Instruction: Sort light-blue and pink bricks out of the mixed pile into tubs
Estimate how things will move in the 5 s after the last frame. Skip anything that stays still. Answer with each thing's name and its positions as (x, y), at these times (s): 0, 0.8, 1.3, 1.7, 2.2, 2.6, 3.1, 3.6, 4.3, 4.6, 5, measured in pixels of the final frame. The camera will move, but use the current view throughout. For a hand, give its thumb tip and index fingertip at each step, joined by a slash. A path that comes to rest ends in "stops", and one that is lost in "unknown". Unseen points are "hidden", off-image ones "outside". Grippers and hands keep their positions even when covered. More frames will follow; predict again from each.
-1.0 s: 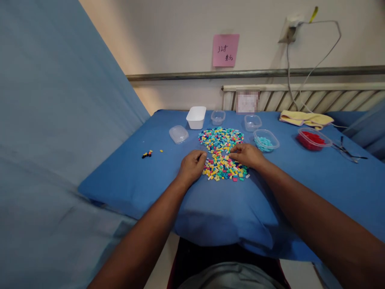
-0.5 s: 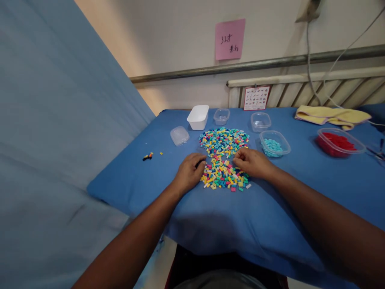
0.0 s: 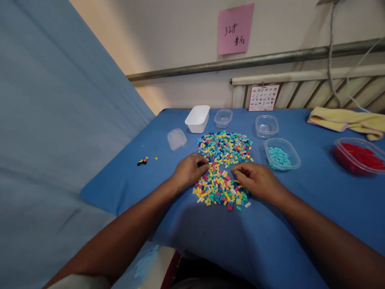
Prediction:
left hand: (207, 165)/(208, 166) (224, 175)/(226, 178) (205, 165)/(217, 160) (208, 164)/(218, 160) (218, 170)/(226, 166) (219, 169)/(226, 163) (216, 168)/(223, 164) (220, 171)/(227, 169) (209, 156)/(213, 155) (207, 155)/(211, 154) (204, 153)/(207, 153)
right hand: (237, 173)/(232, 174) (234, 181)/(230, 175) (273, 156)/(272, 148) (233, 176)/(225, 160) (237, 171)/(228, 157) (239, 171)/(228, 159) (240, 170)/(230, 159) (237, 172)/(225, 161) (232, 164)/(228, 161) (231, 164)/(227, 163) (232, 165)/(229, 168)

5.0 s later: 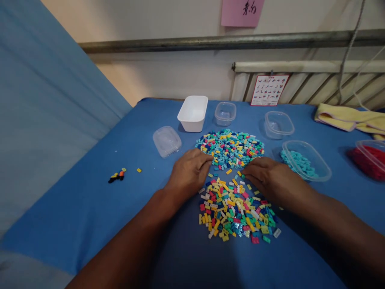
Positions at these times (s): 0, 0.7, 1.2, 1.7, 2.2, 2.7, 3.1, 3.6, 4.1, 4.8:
left hand: (210, 163)/(214, 161) (223, 168)/(221, 171) (220, 171)/(224, 171) (245, 170)/(237, 168) (233, 163)/(235, 162) (237, 166)/(234, 168) (226, 168)/(232, 162) (238, 176)/(232, 168) (236, 173)/(232, 168) (230, 177)/(231, 174)
right hand: (247, 177)/(243, 179) (249, 178)/(250, 182) (297, 151)/(292, 150) (263, 173)/(252, 164) (300, 149)/(295, 148) (268, 166)/(260, 165) (251, 169)/(241, 165) (245, 171)/(233, 163) (243, 173)/(233, 169) (245, 177)/(242, 180)

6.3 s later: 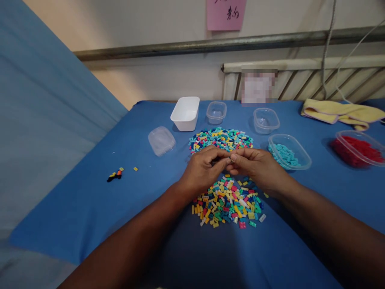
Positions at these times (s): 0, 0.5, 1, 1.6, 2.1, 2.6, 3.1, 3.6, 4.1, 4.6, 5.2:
left hand: (229, 160)/(232, 159) (228, 164)/(238, 159) (223, 155)/(227, 152) (200, 162)/(204, 163) (206, 172)/(209, 176) (198, 159)/(203, 159) (225, 172)/(223, 152) (221, 174)/(224, 162) (220, 184)/(225, 167) (231, 227)/(227, 185) (227, 188)/(228, 178)
right hand: (228, 156)/(227, 161) (229, 160)/(226, 158) (246, 150)/(245, 152) (296, 145)/(295, 139) (256, 172)/(247, 172) (252, 174)/(246, 178) (230, 175)/(229, 153) (226, 189)/(221, 164) (235, 213)/(225, 177) (233, 229)/(225, 185) (237, 199)/(230, 173)

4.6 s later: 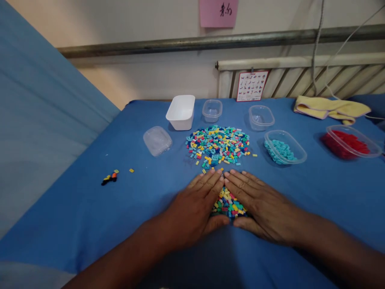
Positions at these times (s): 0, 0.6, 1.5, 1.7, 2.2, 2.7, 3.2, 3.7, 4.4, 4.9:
light-blue brick: hidden hidden hidden hidden hidden hidden hidden hidden (231, 168) (239, 171)
left hand: (231, 223)/(225, 182) (226, 185)/(226, 175) (217, 169)/(227, 156) (217, 168)/(228, 156) (216, 174)/(220, 168) (201, 159)/(205, 158) (204, 169)/(213, 163) (206, 169)/(209, 170) (233, 166)/(227, 160) (237, 173)/(246, 171)
right hand: (233, 225)/(224, 183) (236, 195)/(229, 171) (230, 185)/(223, 157) (240, 176)/(228, 156) (235, 181)/(223, 169) (227, 192)/(219, 194) (235, 185)/(223, 181) (246, 176)/(240, 170) (236, 181)/(233, 171) (239, 173)/(238, 170)

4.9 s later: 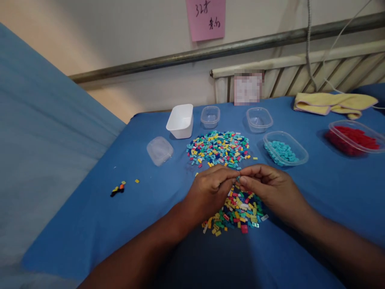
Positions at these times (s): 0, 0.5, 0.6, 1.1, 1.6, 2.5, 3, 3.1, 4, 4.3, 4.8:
light-blue brick: (238, 177) (242, 189) (247, 188) hidden hidden hidden hidden hidden hidden hidden hidden
left hand: (236, 180)/(245, 178) (245, 198)/(242, 196) (235, 187)/(235, 184) (199, 163)/(197, 165) (195, 169)/(198, 164) (203, 169)/(207, 169) (283, 148)/(286, 148) (269, 143)/(269, 144) (230, 177)/(238, 173) (220, 175)/(230, 177) (204, 164)/(214, 161)
right hand: (238, 180)/(238, 176) (240, 191)/(239, 191) (248, 188)/(247, 187) (292, 155)/(289, 148) (286, 155)/(292, 140) (239, 212)/(228, 198) (246, 212)/(243, 209) (248, 206)/(244, 201) (245, 178)/(238, 175) (247, 180)/(237, 167) (237, 172)/(229, 170)

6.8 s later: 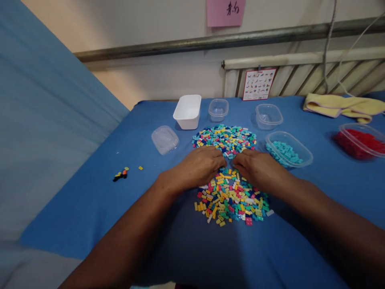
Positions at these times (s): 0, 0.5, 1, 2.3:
left hand: (218, 168)/(222, 170) (216, 153)/(219, 153) (225, 152)/(226, 152) (223, 158)/(220, 159)
right hand: (237, 165)/(237, 168) (248, 156)/(247, 160) unknown

